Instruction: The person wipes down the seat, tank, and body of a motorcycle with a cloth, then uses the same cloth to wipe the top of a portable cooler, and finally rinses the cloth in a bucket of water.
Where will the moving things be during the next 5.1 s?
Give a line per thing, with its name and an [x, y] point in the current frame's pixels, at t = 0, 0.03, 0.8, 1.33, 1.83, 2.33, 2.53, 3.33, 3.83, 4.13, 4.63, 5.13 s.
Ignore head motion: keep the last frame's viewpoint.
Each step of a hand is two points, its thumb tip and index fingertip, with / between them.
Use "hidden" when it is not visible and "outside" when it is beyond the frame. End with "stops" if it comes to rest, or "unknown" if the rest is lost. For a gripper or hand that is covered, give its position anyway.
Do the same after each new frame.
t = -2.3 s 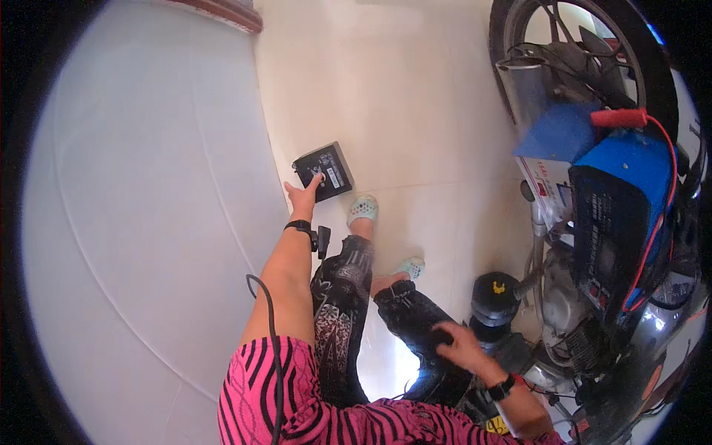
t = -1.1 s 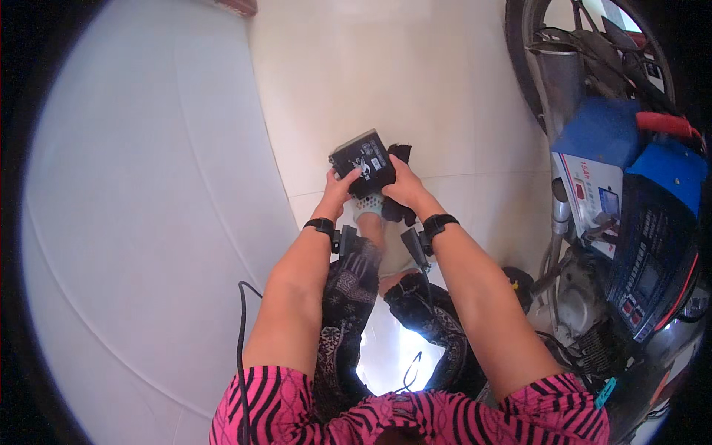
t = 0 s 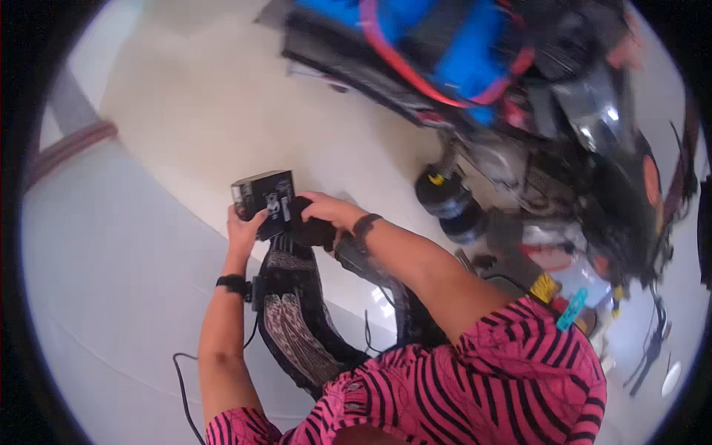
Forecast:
black motorcycle battery: [266, 201] [266, 212] [392, 301] [651, 61] [617, 55] [638, 53] [640, 54] [653, 62] [640, 63] [642, 46] [666, 81] hidden
black cloth: [311, 224] [320, 235] [478, 300] [690, 161] [606, 77] hidden hidden hidden [652, 92] [636, 97] [519, 235] [514, 153]
left hand: [272, 212]/[255, 207] [269, 224]/[253, 218] [382, 326]/[350, 294] unknown
right hand: [310, 220]/[299, 206] [310, 231]/[299, 216] [482, 296]/[459, 278] unknown

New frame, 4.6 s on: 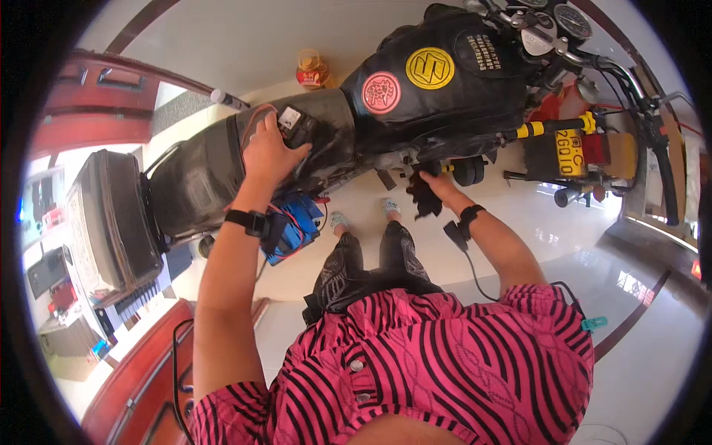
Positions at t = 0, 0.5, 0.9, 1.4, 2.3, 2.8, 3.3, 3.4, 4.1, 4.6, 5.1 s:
black motorcycle battery: [293, 131] [280, 145] [276, 145] [282, 143] [280, 143] [272, 147] [278, 144] [275, 147] [285, 147] stops
black cloth: [425, 191] [390, 153] [388, 151] [418, 150] [383, 155] [354, 160] [432, 148] [440, 148] [346, 147] [367, 173] [348, 176]
left hand: [305, 147]/[271, 112] [282, 153]/[253, 119] [280, 144]/[253, 118] [283, 138]/[258, 111] [282, 143]/[258, 114] [273, 143]/[249, 117] [279, 145]/[251, 116] [277, 148]/[250, 120] [289, 148]/[258, 117] stops
right hand: [419, 171]/[422, 172] [379, 149]/[391, 141] [384, 165]/[381, 149] [411, 146]/[423, 132] [370, 181]/[368, 170] [354, 148]/[360, 140] [424, 148]/[442, 143] [417, 153]/[432, 140] [352, 164]/[358, 142] [367, 174]/[380, 162] [347, 178]/[356, 166]

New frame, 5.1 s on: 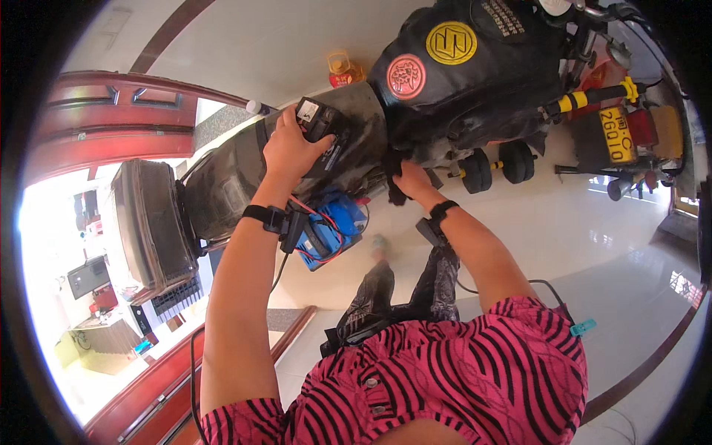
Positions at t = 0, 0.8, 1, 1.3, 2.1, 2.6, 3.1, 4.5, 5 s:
black motorcycle battery: [322, 133] [323, 126] [309, 128] [291, 135] [303, 156] [336, 148] [315, 171] [320, 155] [321, 168]
black cloth: [394, 176] [364, 98] [363, 98] [323, 184] [360, 164] [304, 117] [298, 140] [294, 162] [301, 164]
left hand: [330, 139]/[294, 110] [329, 138]/[296, 115] [310, 126]/[277, 117] [278, 130]/[266, 140] [297, 179]/[264, 155] [344, 161]/[325, 144] [335, 186]/[290, 153] [316, 183]/[298, 178] [319, 184]/[302, 177]
right hand: [393, 178]/[402, 166] [376, 120]/[367, 98] [376, 123]/[371, 98] [342, 191]/[332, 177] [342, 136]/[354, 142] [313, 129]/[313, 104] [312, 159]/[299, 139] [317, 130]/[314, 113] [339, 182]/[302, 146]

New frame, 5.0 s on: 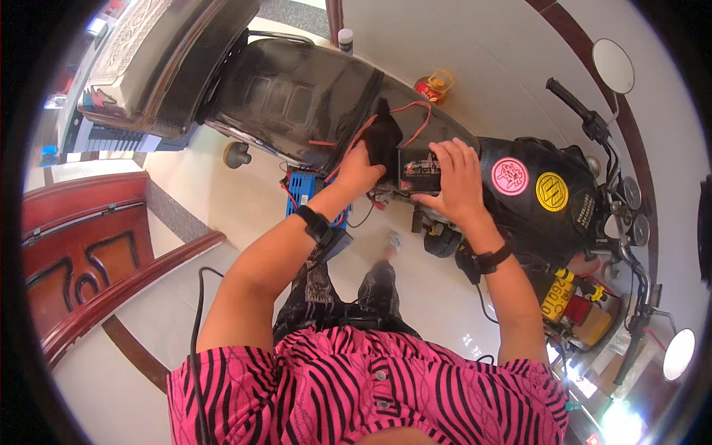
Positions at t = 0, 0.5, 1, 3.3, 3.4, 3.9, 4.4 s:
black motorcycle battery: [425, 172] [414, 189] [414, 184] [451, 219] stops
black cloth: [383, 138] [440, 146] [399, 139] [376, 119] [379, 121] [380, 120] [387, 125]
left hand: [382, 166]/[370, 146] [422, 155]/[420, 134] [373, 157]/[370, 133] [352, 131]/[353, 104] [351, 133]/[351, 108] [351, 133]/[353, 109] [359, 137]/[358, 113]
right hand: [422, 191]/[435, 148] [420, 202]/[429, 173] [421, 198]/[428, 158] [451, 232]/[465, 212] [450, 230]/[465, 211] [449, 222]/[462, 211] [457, 228]/[471, 224]

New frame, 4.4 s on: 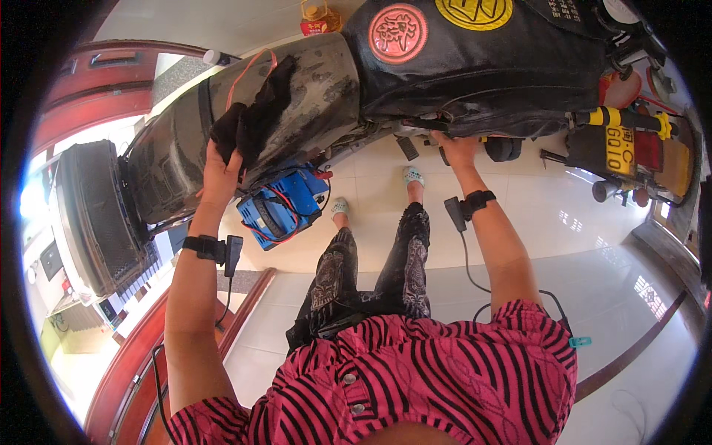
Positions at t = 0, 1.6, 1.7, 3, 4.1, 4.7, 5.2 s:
black cloth: [253, 117] [288, 88] [275, 93] [582, 80] [531, 105] [539, 59] [500, 100]
left hand: [236, 152]/[223, 134] [266, 168]/[250, 140] [261, 170]/[244, 142] [318, 153]/[312, 128] [293, 248]/[286, 239] [441, 22]/outside [402, 68]/[376, 22]
right hand: [430, 133]/[443, 117] [284, 117]/[282, 88] [267, 128]/[264, 102] [535, 81]/[560, 62] [531, 127]/[537, 90] [549, 52]/[533, 54] [506, 82]/[501, 77]

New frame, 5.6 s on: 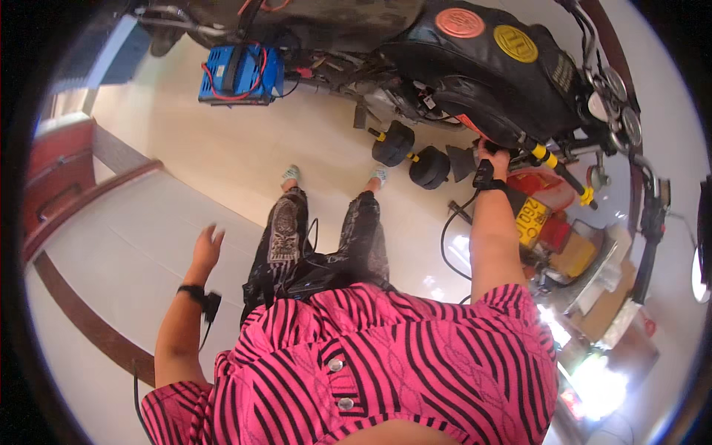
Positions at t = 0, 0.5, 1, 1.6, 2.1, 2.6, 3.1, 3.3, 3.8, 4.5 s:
black cloth: [491, 146] [461, 118] [491, 41] [454, 21] outside [407, 7] [358, 1] [388, 13] [417, 15] [400, 36]
left hand: [222, 233]/[214, 225] [266, 276]/[257, 272] [271, 268]/[270, 266] [281, 259]/[279, 257] [279, 258]/[275, 255] [291, 262]/[287, 258] [279, 252]/[278, 249] [274, 246]/[272, 244] [277, 259]/[276, 256] [277, 241]/[276, 238]
right hand: [503, 135]/[499, 128] [467, 120]/[462, 114] [489, 53]/[496, 28] [458, 39]/[452, 7] [389, 2]/outside [411, 25]/outside [359, 24]/outside [391, 45]/outside [429, 39]/outside [436, 61]/[421, 11]

